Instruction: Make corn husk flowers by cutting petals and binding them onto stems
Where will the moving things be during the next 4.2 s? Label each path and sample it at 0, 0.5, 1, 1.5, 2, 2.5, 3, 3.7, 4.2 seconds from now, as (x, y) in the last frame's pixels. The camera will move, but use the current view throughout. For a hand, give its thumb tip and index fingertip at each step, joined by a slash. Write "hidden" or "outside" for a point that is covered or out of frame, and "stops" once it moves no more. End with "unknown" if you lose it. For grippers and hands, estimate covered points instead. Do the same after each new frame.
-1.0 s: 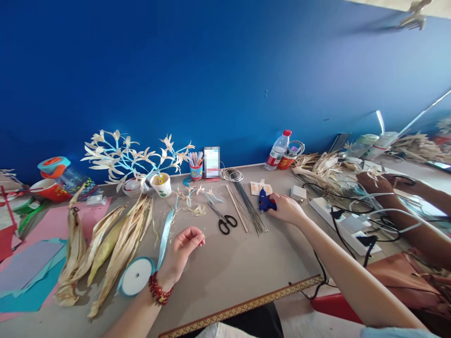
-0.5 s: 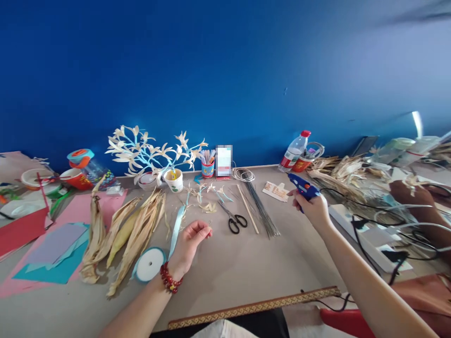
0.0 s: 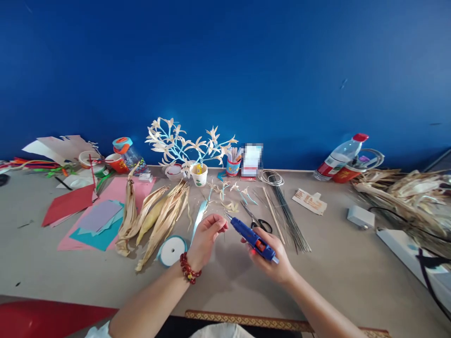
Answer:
right hand: (249, 247)/(249, 244) (250, 249)/(252, 248) (251, 247)/(254, 249) (250, 247)/(254, 249) stops

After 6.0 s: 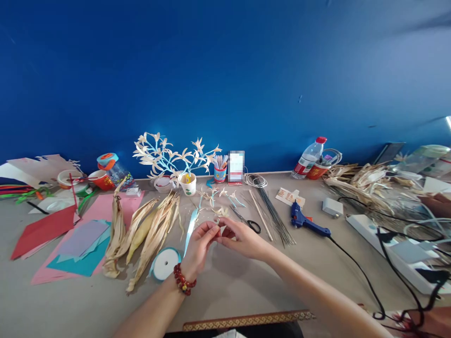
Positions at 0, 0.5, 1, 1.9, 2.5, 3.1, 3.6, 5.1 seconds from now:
thin wire flower stem: (218, 230) (217, 229) (222, 232) (235, 247) (229, 238) (228, 242) (231, 245) (222, 231)
left hand: (218, 226)/(217, 232) (217, 226)/(216, 232) (223, 229)/(221, 235) (235, 249)/(231, 253) (230, 239)/(227, 246) (229, 242)/(226, 247) (232, 246)/(228, 249) (220, 228)/(221, 233)
right hand: (219, 240)/(215, 226) (261, 227)/(271, 240) (233, 227)/(230, 228) (225, 244)/(223, 245) (226, 242)/(227, 246) (227, 243)/(227, 248) (236, 230)/(233, 233) (226, 232)/(227, 229)

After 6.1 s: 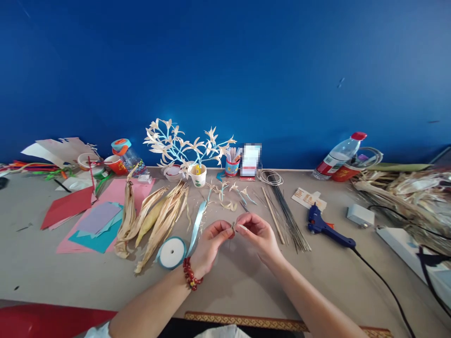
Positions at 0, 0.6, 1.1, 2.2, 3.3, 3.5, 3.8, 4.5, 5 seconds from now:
small corn husk petal: (235, 226) (237, 226) (240, 224) (239, 224) (240, 225) (240, 225) (230, 218) stops
left hand: (233, 230)/(231, 236) (235, 229)/(231, 236) (235, 230)/(232, 236) (235, 231)/(233, 237) (226, 231)/(228, 234) (226, 231)/(228, 234) (226, 224)/(225, 227) (227, 226)/(225, 229) (230, 228)/(228, 235)
right hand: (237, 227)/(240, 227) (236, 226)/(240, 227) (237, 226)/(241, 227) (236, 227)/(239, 225) (237, 230)/(235, 231) (234, 231)/(234, 232) (230, 232)/(230, 229) (229, 231)/(227, 234) (232, 231)/(232, 236)

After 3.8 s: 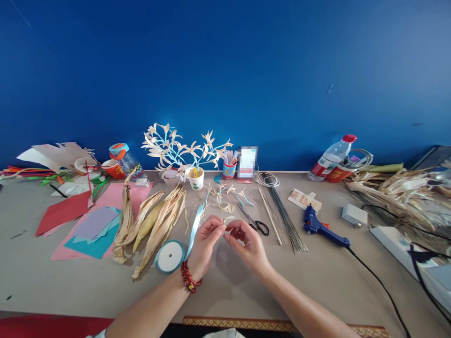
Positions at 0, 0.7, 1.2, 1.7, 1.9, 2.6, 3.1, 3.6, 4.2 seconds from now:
left hand: (223, 226)/(223, 230) (224, 228)/(222, 232) (227, 230)/(226, 238) (225, 229)/(223, 237) (226, 230)/(225, 237) (225, 230)/(224, 238) (224, 229)/(224, 233) (226, 234)/(227, 238) (228, 236)/(228, 240)

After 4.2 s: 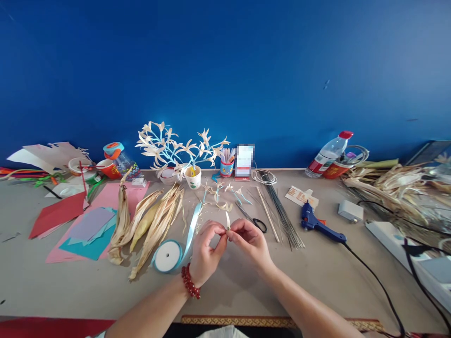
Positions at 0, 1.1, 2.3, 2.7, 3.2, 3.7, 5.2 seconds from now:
thin wire flower stem: (228, 233) (232, 240) (228, 234) (229, 234) (229, 233) (222, 228) (220, 224)
small corn husk petal: (228, 221) (237, 227) (231, 221) (230, 221) (229, 221) (222, 215) (219, 212)
left hand: (225, 234)/(225, 238) (233, 237)/(232, 244) (224, 233)/(225, 240) (225, 232)/(225, 239) (224, 233)/(224, 238) (219, 227)/(219, 229) (219, 225)/(218, 225)
right hand: (229, 232)/(232, 235) (234, 238)/(235, 237) (230, 231)/(232, 234) (231, 231)/(231, 233) (232, 230)/(234, 230) (244, 217)/(248, 232) unknown

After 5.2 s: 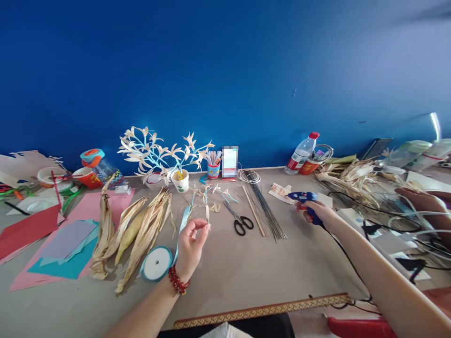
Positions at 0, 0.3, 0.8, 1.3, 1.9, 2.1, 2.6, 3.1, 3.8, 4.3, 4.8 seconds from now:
blue hot glue gun: hidden (304, 207) (234, 245) (233, 246) (233, 247) (234, 247) (233, 247) (233, 247) (292, 213) (294, 219) (294, 219)
thin wire flower stem: (208, 224) (208, 225) (208, 224) (208, 225) (208, 226) (208, 226) (208, 226) (208, 225) (199, 220) (200, 219) (204, 221)
small corn husk petal: (207, 213) (208, 213) (206, 213) (206, 214) (207, 215) (207, 215) (207, 215) (206, 214) (197, 209) (197, 209) (202, 210)
left hand: (208, 225)/(207, 226) (207, 225)/(207, 227) (205, 225)/(205, 229) (205, 226)/(205, 229) (205, 227)/(205, 230) (205, 226)/(205, 229) (204, 226)/(205, 230) (205, 226)/(206, 230) (200, 221)/(198, 222) (201, 221)/(200, 223) (203, 222)/(203, 225)

